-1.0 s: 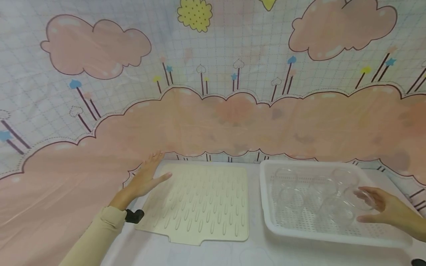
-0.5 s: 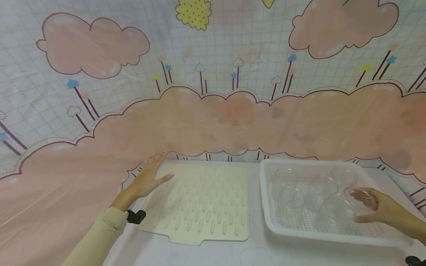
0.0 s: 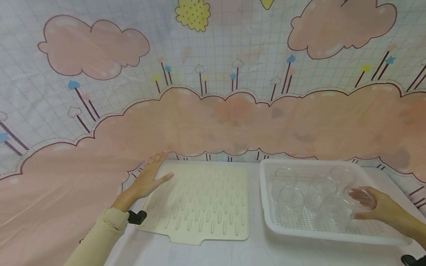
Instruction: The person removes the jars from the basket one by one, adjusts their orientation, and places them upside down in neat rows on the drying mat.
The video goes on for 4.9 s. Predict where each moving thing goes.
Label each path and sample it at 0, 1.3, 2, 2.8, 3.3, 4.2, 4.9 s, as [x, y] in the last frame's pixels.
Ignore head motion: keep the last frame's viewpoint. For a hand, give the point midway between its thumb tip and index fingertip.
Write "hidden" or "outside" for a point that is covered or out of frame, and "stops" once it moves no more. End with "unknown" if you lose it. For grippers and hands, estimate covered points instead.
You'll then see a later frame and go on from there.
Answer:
clear plastic jar: [353, 203] [377, 179] [364, 164] [323, 165] [293, 165] [258, 172] [241, 176]
right hand: [347, 202] [363, 174] [352, 160] [313, 163] [289, 163] [252, 173] [236, 176]

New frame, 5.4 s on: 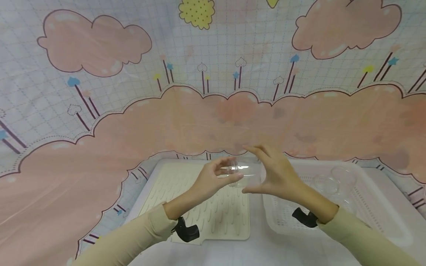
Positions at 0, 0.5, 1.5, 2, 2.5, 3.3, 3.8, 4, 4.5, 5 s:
clear plastic jar: [244, 171] [249, 165] [248, 165] [246, 164] [245, 158] [226, 151] [217, 153] [213, 155] [203, 159] [193, 164]
left hand: [235, 167] [228, 161] [225, 160] [222, 158] [202, 161] [172, 179] [167, 192] [166, 195] [165, 200] [165, 200]
right hand: [239, 169] [259, 153] [256, 160] [255, 157] [253, 150] [234, 144] [219, 145] [214, 146] [202, 150] [190, 153]

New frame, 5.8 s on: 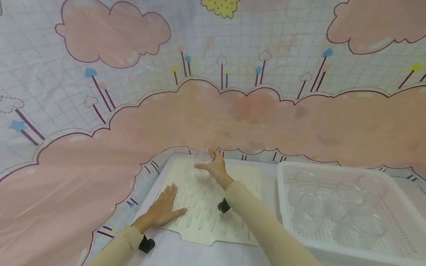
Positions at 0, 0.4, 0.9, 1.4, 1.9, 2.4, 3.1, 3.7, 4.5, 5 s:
right hand: [198, 157] [196, 158] [194, 158] [197, 153] [197, 146] [210, 144] [245, 161] [287, 167] [352, 188] [369, 204]

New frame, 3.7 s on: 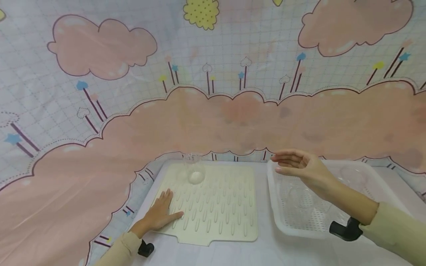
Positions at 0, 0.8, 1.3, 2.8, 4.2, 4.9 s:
clear plastic jar: [345, 215] [345, 215] [345, 215] [345, 214] [349, 206] [359, 193]
right hand: [271, 163] [332, 178] [349, 192] [336, 212] [337, 203] [344, 190]

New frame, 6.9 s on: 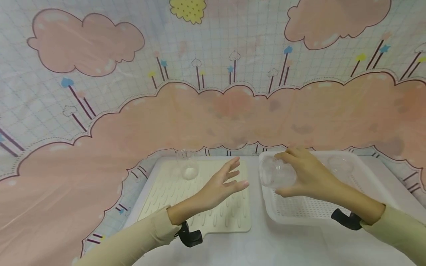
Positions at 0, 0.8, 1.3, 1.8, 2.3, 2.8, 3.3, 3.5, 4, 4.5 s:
clear plastic jar: [278, 174] [249, 177] [245, 174] [251, 167] [253, 164] [253, 163] [250, 163] [249, 162] [248, 161] [245, 154]
left hand: [239, 168] [244, 168] [240, 168] [233, 162] [231, 159] [231, 159] [229, 159] [229, 159] [221, 156] [198, 157]
right hand: [271, 175] [249, 178] [242, 175] [251, 155] [263, 153] [261, 155] [258, 155] [257, 154] [257, 151] [254, 143]

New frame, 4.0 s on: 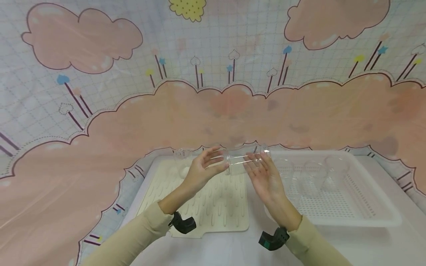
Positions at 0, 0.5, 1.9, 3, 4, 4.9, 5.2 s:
clear plastic jar: [247, 160] [244, 154] [226, 154] [209, 161] [207, 164] stops
left hand: [220, 155] [196, 156] [160, 184] [161, 194] unknown
right hand: [255, 150] [253, 142] [223, 140] [203, 152] [201, 155] [199, 156] [198, 156]

